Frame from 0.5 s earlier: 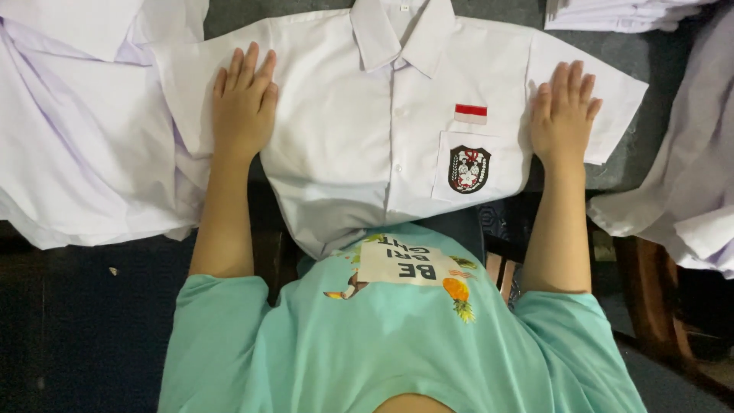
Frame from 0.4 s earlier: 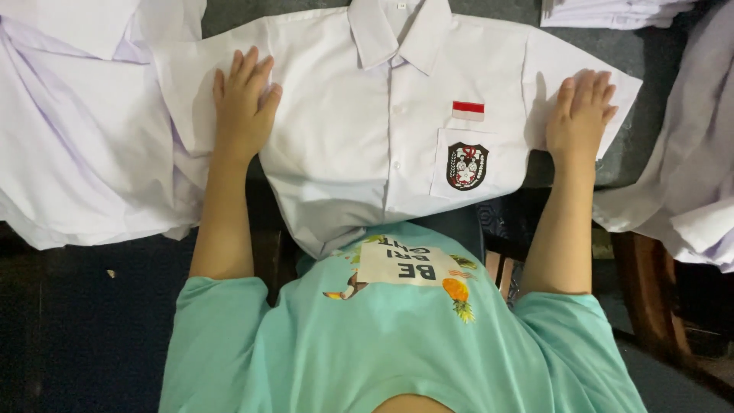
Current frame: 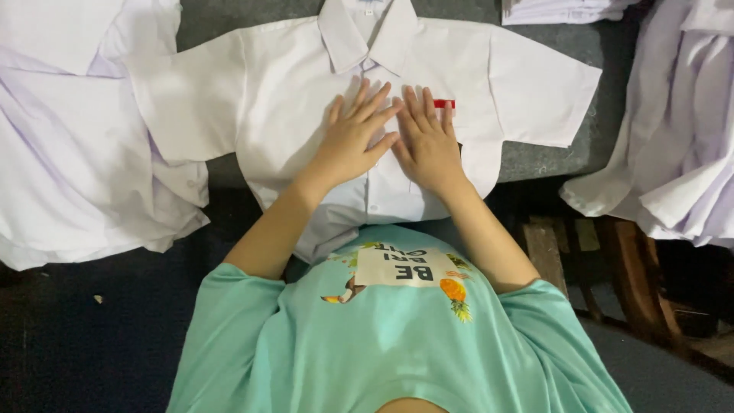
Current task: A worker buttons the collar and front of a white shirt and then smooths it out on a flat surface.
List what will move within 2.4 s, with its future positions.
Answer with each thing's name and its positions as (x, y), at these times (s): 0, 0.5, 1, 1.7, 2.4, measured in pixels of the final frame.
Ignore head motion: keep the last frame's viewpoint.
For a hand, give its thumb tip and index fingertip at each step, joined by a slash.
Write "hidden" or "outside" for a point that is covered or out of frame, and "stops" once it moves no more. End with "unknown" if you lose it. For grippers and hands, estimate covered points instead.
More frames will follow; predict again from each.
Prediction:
white short-sleeved shirt with badge: (367, 124) (368, 131) (368, 132) (363, 119) outside
left hand: (397, 135)/(402, 104) (389, 133)/(387, 98) (245, 166)/(229, 188) (227, 114)/(207, 89) unknown
right hand: (392, 137)/(397, 97) (473, 142)/(484, 107) (505, 143)/(521, 156) (510, 124)/(523, 123) outside

